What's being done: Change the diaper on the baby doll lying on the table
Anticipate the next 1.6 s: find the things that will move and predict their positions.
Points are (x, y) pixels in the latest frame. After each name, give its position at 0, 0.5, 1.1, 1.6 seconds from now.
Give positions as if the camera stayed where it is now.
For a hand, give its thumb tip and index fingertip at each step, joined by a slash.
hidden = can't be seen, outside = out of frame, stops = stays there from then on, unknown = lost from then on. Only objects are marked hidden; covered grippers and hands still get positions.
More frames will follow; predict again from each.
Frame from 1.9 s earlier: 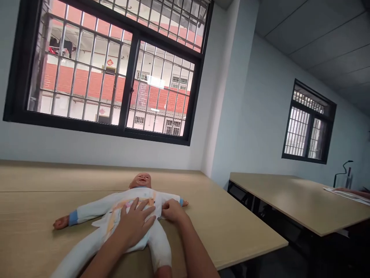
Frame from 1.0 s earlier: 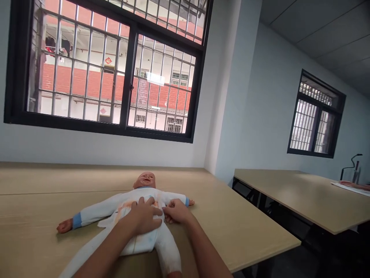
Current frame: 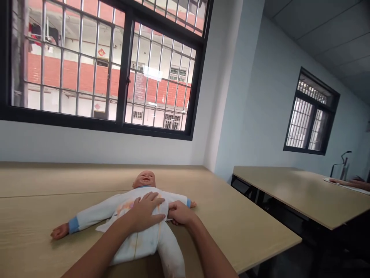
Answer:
left hand: (163, 215)/(166, 202) (165, 218)/(167, 212) (162, 216)/(165, 218) (162, 210)/(163, 211)
right hand: (170, 217)/(166, 218) (170, 219)/(166, 218) (171, 213)/(172, 205) (169, 213)/(172, 205)

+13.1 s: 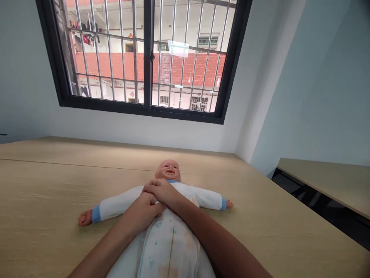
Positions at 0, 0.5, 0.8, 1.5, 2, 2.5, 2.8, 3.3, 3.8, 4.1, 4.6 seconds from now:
white printed diaper: (171, 239) (168, 247) (168, 252) (167, 252) (167, 251) (168, 254) (170, 253) (171, 254) (170, 253) (168, 251) (169, 250)
left hand: (166, 206)/(156, 213) (160, 209)/(152, 223) (155, 216)/(151, 224) (152, 223)/(146, 208) (150, 224)/(146, 208) (142, 240)/(164, 213) (146, 237)/(167, 214) (182, 236)/(196, 230) (195, 232)/(205, 230) (200, 234)/(194, 242) (196, 233)/(197, 226)
right hand: (145, 190)/(145, 192) (151, 197)/(162, 205) (150, 217)/(161, 217) (154, 204)/(158, 212) (166, 214)/(172, 213) (185, 194)/(195, 201) (198, 204)/(206, 213) (193, 223)/(199, 227) (203, 215)/(207, 218) (204, 214)/(207, 217) (201, 212)/(202, 215)

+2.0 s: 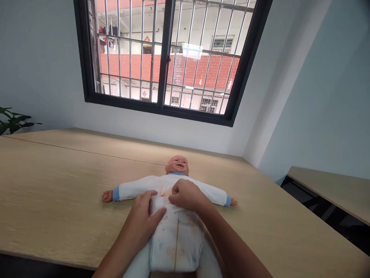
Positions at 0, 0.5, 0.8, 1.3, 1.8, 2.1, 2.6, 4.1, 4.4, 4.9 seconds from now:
left hand: (163, 206)/(158, 193) (156, 217)/(174, 199) (159, 216)/(176, 200) (191, 217)/(203, 214) (201, 216)/(210, 217) (206, 219)/(200, 226) (202, 218)/(203, 213) (161, 214)/(151, 194) (163, 213)/(153, 193) (156, 227)/(152, 203)
right hand: (176, 199)/(181, 199) (194, 185)/(202, 192) (205, 195)/(211, 204) (199, 210)/(204, 215) (209, 206)/(212, 209) (210, 205)/(212, 208) (207, 203)/(208, 206) (193, 228)/(196, 210) (197, 211)/(196, 208) (201, 234)/(202, 225)

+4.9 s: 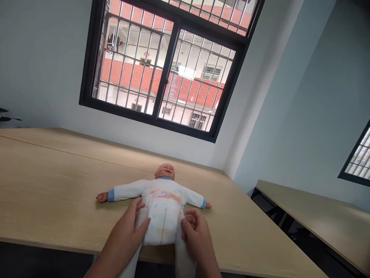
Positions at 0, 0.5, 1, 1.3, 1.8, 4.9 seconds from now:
white printed diaper: (162, 218) (163, 218) (163, 214) (163, 216) (163, 212) (163, 237)
left hand: (150, 215)/(146, 200) (138, 242)/(142, 214) (154, 226)/(153, 203) (151, 225)/(151, 199) (151, 233)/(157, 217) (165, 258)/(168, 252)
right hand: (182, 219)/(184, 215) (184, 240)/(180, 223) (173, 234)/(176, 209) (175, 232)/(174, 214) (175, 232)/(168, 230) (192, 201)/(191, 203)

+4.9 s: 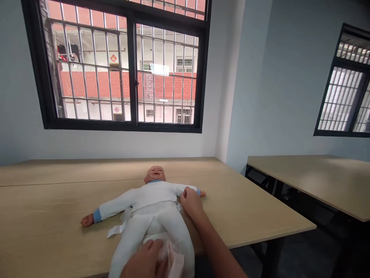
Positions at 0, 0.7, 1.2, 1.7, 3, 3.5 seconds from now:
baby doll in white onesie: (154, 198) (150, 197) (144, 189) stops
white printed diaper: (156, 241) (156, 263) outside outside outside outside
left hand: (160, 262)/(165, 254) outside unknown
right hand: (183, 197)/(183, 199) (159, 212)/(154, 200) (153, 203)/(153, 191) outside outside outside

